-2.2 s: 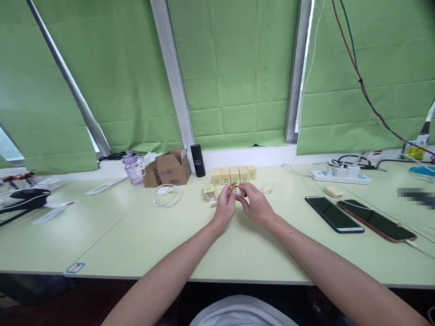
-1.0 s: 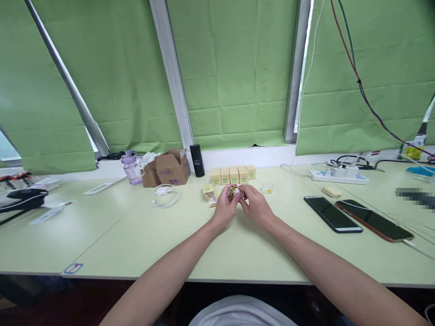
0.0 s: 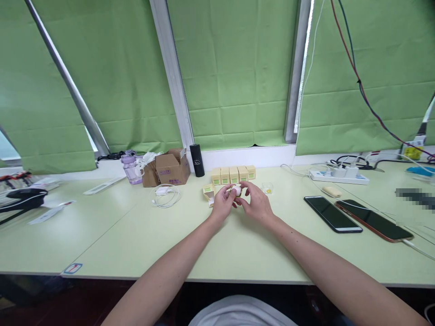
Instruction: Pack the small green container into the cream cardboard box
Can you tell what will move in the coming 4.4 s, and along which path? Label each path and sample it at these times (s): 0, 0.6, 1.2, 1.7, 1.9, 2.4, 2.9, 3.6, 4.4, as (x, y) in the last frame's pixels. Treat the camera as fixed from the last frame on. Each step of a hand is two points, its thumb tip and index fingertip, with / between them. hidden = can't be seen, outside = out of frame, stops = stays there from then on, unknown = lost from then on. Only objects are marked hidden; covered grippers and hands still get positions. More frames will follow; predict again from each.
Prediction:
small green container: (237, 190) (239, 189) (238, 192) (232, 185) (230, 183) stops
clear plastic cap: (267, 188) (267, 188) (267, 188) (267, 188) (267, 188) (266, 188) (265, 188) (254, 183) (244, 189)
left hand: (237, 188)/(236, 186) (232, 197)/(236, 183) (237, 197)/(238, 187) (232, 190)/(229, 182) (231, 187)/(228, 182) (228, 183)/(230, 186) stops
right hand: (239, 198)/(238, 185) (242, 186)/(243, 186) (243, 185)/(241, 191) (253, 181)/(250, 184) (265, 180)/(264, 179) (271, 193)/(273, 178) (267, 191)/(268, 185) (259, 180)/(252, 178) (239, 196)/(243, 183)

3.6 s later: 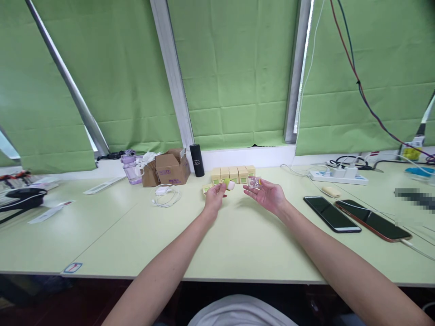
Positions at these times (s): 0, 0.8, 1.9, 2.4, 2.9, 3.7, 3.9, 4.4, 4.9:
small green container: (228, 184) (227, 184) (232, 187) (233, 187) (234, 187) stops
clear plastic cap: (254, 183) (243, 189) (237, 192) stops
left hand: (226, 182)/(229, 186) (226, 182)/(229, 186) (232, 185)/(230, 184) (232, 185)/(230, 183) (233, 186)/(231, 185) (234, 187)/(233, 185) (234, 187)/(233, 185) (234, 189)/(232, 183) (237, 193)/(233, 185)
right hand: (259, 179)/(251, 178) (239, 196)/(243, 183) (236, 195)/(238, 188) (236, 196)/(238, 189) (235, 196)/(238, 189) (236, 197)/(238, 185) (236, 197)/(237, 185) (238, 194)/(239, 185) (239, 193)/(240, 183)

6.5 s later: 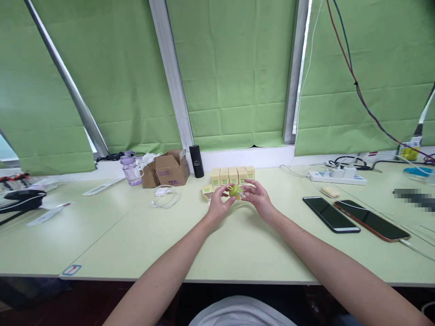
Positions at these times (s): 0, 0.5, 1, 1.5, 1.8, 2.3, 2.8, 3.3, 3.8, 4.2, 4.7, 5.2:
small green container: (235, 190) (235, 199) (235, 202) stops
clear plastic cap: (237, 196) (236, 205) (236, 208) stops
cream cardboard box: (207, 193) (207, 193) (207, 193) (207, 193) (207, 193) (213, 189) (234, 179) (241, 180) (238, 188) (234, 192) (226, 189) (226, 178)
left hand: (236, 196)/(234, 186) (235, 205)/(238, 195) (237, 207)/(238, 199) (214, 189)/(205, 183) (217, 192)/(205, 183) (212, 193)/(208, 180) (230, 193)/(231, 183) (234, 195)/(229, 182) (228, 194)/(227, 180) (229, 195)/(228, 183) (232, 195)/(226, 182) (227, 187)/(221, 178)
right hand: (245, 195)/(246, 182) (255, 191)/(255, 183) (253, 192)/(252, 184) (251, 191)/(251, 184) (250, 191)/(250, 185) (246, 192)/(245, 186) (237, 191)/(235, 188) (242, 188)/(241, 182) (245, 195)/(242, 179) (248, 197)/(238, 185) (246, 195)/(247, 177) (244, 196)/(245, 179)

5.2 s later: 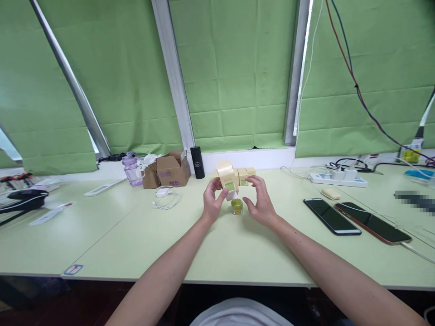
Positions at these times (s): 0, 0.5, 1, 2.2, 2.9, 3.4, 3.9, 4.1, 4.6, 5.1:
cream cardboard box: (228, 179) (232, 184) (234, 184) (236, 187) (236, 186) (237, 188) (239, 184) (239, 184) stops
left hand: (228, 189)/(222, 179) (228, 188)/(220, 183) (228, 188)/(223, 184) (234, 195)/(231, 184) (234, 194)/(232, 186) (234, 195)/(232, 186) (244, 207)/(235, 180) (242, 205)/(235, 181) (238, 199)/(232, 183) (236, 198)/(230, 183)
right hand: (245, 198)/(245, 180) (245, 201)/(240, 183) (245, 199)/(237, 187) (244, 196)/(239, 185) (242, 196)/(241, 185) (242, 195)/(241, 184) (246, 191)/(243, 182) (245, 191)/(243, 182) stops

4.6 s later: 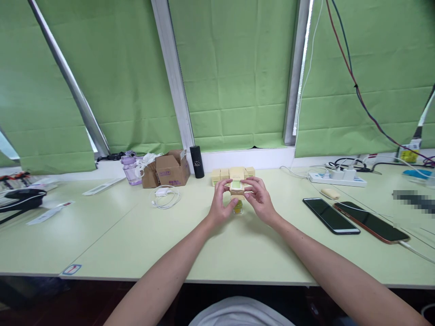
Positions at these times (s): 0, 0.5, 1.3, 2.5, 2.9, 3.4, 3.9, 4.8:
right hand: (245, 192)/(242, 183) (241, 198)/(240, 184) (240, 199)/(240, 186) (239, 199)/(239, 187) (239, 198)/(239, 187) (240, 196)/(239, 186) (240, 196)/(240, 187) (237, 199)/(235, 187)

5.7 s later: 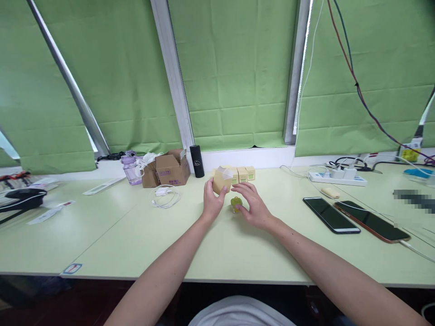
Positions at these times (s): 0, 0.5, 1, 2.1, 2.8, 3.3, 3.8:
small green container: (236, 203) (241, 200) (245, 199) (248, 193) (239, 185) (240, 187) (237, 193)
clear plastic cap: (236, 209) (241, 206) (244, 204) (246, 198) (238, 189) (239, 192) (236, 198)
cream cardboard box: (222, 180) (226, 195) (229, 199) (232, 201) (235, 206) stops
left hand: (225, 186)/(217, 180) (224, 201)/(222, 189) (225, 192)/(220, 188) (221, 197)/(226, 187) (224, 198)/(230, 188) stops
right hand: (239, 205)/(230, 190) (246, 205)/(242, 198) (249, 203)/(247, 197) (249, 197)/(249, 192) (242, 189)/(240, 182) (242, 192)/(238, 186) (240, 198)/(235, 189)

